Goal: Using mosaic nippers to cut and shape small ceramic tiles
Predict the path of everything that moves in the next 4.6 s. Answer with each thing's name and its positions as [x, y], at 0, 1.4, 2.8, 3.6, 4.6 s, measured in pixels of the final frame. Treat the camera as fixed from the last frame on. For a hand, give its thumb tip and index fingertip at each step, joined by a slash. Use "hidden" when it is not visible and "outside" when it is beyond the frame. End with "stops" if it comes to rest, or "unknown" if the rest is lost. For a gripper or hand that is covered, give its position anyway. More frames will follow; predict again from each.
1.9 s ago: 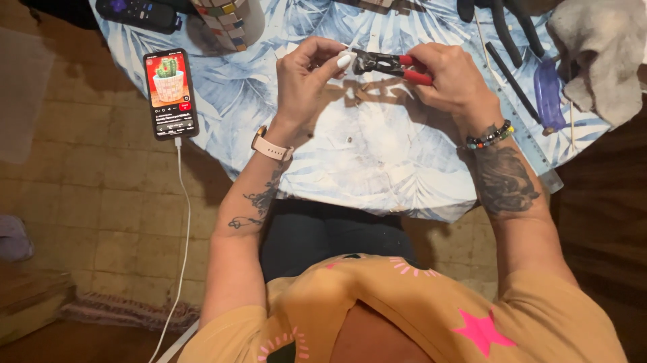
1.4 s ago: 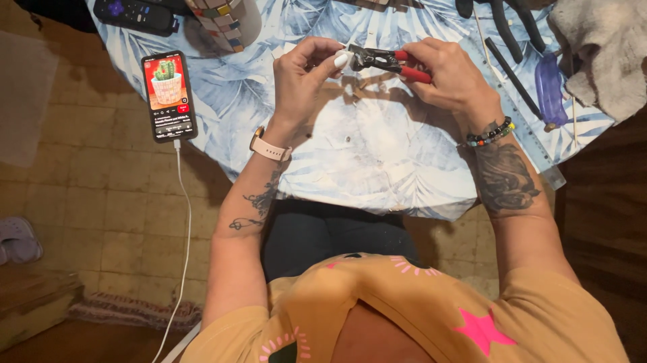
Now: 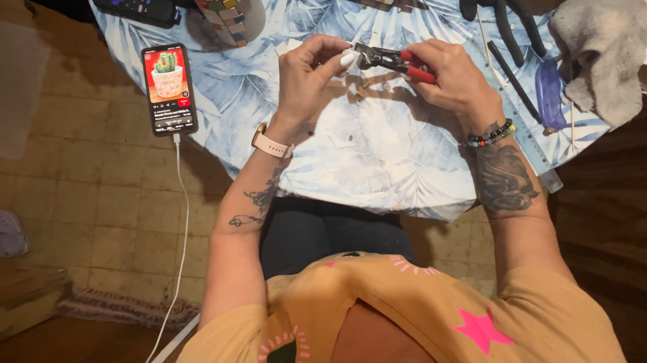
right hand: [412, 76]/[405, 57] [418, 76]/[423, 73] [412, 74]/[417, 71] [412, 79]/[409, 65] [414, 83]/[407, 63]

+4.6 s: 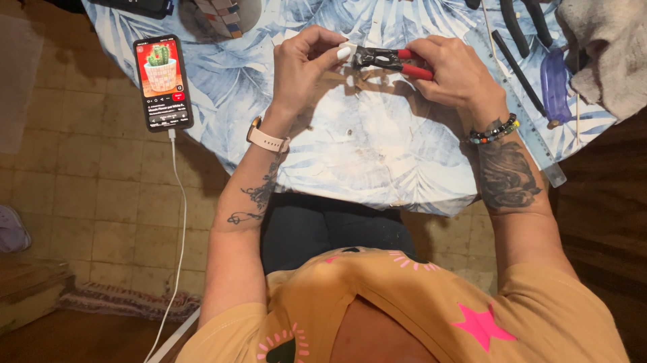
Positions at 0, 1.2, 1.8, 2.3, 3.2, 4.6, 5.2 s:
red-handled mosaic nippers: [393, 61] [393, 58] [394, 55] [393, 56] [396, 45] [403, 38] [419, 21]
small white ceramic tile: [350, 49] [348, 52] [350, 48] [351, 50] [296, 35] hidden hidden
left hand: [349, 49]/[346, 43] [348, 48]/[346, 45] [348, 48]/[348, 44] [350, 49]/[348, 46] [278, 31]/[286, 33] [299, 48]/[300, 53] [321, 5]/outside
right hand: [415, 77]/[408, 55] [418, 71]/[417, 57] [413, 69]/[409, 51] [415, 69]/[416, 57] [418, 59]/[416, 38] [424, 57]/[425, 32] [433, 42]/[434, 27]

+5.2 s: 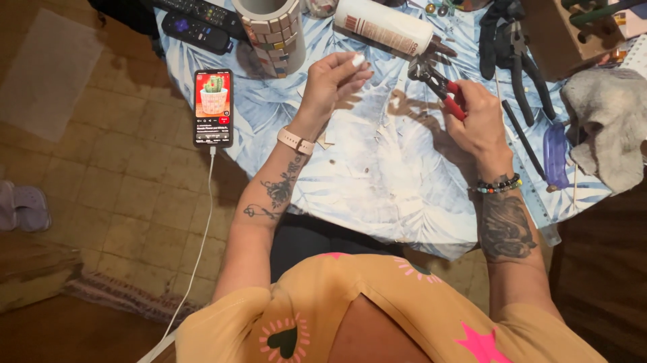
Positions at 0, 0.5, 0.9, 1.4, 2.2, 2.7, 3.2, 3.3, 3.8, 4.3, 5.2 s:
red-handled mosaic nippers: [438, 86] [425, 93] [422, 100] [418, 107] stops
small white ceramic tile: [363, 64] [370, 73] [379, 80] [385, 93] [386, 98] stops
left hand: [358, 64]/[360, 59] [373, 76]/[376, 66] [375, 78]/[378, 74] [380, 87]/[386, 87] [381, 91]/[386, 91] [381, 93]/[386, 93] [380, 94]/[383, 94] [382, 95]/[386, 94] [385, 93]/[388, 92] [383, 92]/[388, 91] [385, 97]/[388, 95]
right hand: [448, 105]/[450, 92] [440, 111]/[443, 94] [436, 117]/[440, 99] [434, 124]/[435, 109] [434, 125]/[433, 106] [430, 120]/[438, 115] [435, 122]/[440, 117] [433, 121]/[435, 112] [433, 122]/[431, 107] stops

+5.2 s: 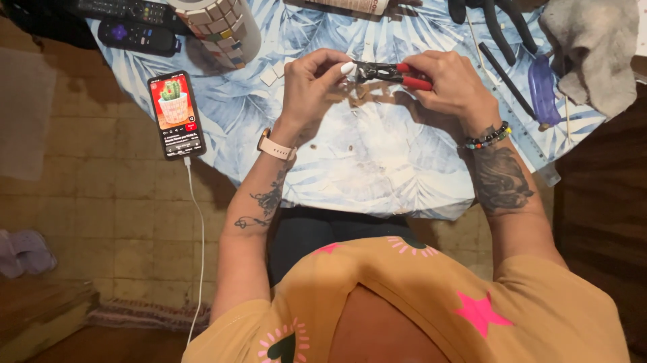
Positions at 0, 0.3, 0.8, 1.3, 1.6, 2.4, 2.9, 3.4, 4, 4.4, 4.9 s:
red-handled mosaic nippers: [392, 74] [393, 73] [392, 74] [393, 75] [390, 75] [391, 76] [393, 75] [392, 74] [399, 62] [389, 74] [388, 76]
left hand: [351, 66]/[353, 63] [349, 64]/[352, 63] [346, 67]/[352, 64] [348, 69]/[352, 67] [347, 65]/[350, 64] [350, 66]/[352, 68] [354, 70]/[356, 67] [349, 68]/[350, 64] [339, 63]/[332, 66] [346, 62]/[347, 54] [350, 64]/[348, 57]
right hand: [409, 83]/[403, 70] [412, 86]/[404, 67] [414, 87]/[403, 68] [412, 84]/[413, 75] [409, 87]/[400, 70] [414, 87]/[405, 72] [413, 85]/[407, 72] [421, 89]/[416, 76] [416, 72]/[425, 71] [407, 86]/[402, 72] [405, 87]/[401, 72]

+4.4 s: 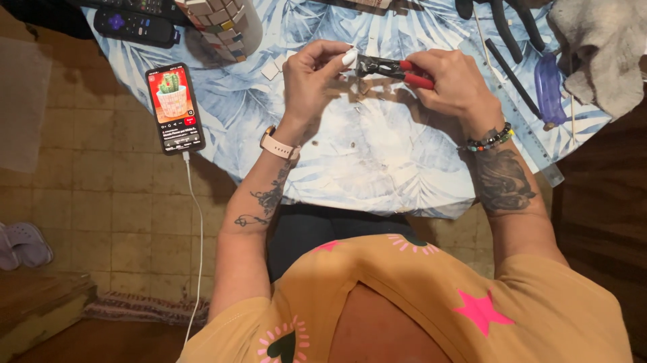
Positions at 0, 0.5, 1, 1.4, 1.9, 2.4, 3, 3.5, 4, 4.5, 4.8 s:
left hand: [351, 56]/[352, 47] [355, 58]/[353, 51] [343, 51]/[351, 45] [351, 62]/[340, 85] [349, 64]/[345, 79] [348, 57]/[344, 78] [352, 64]/[344, 79] [353, 66]/[340, 85] stops

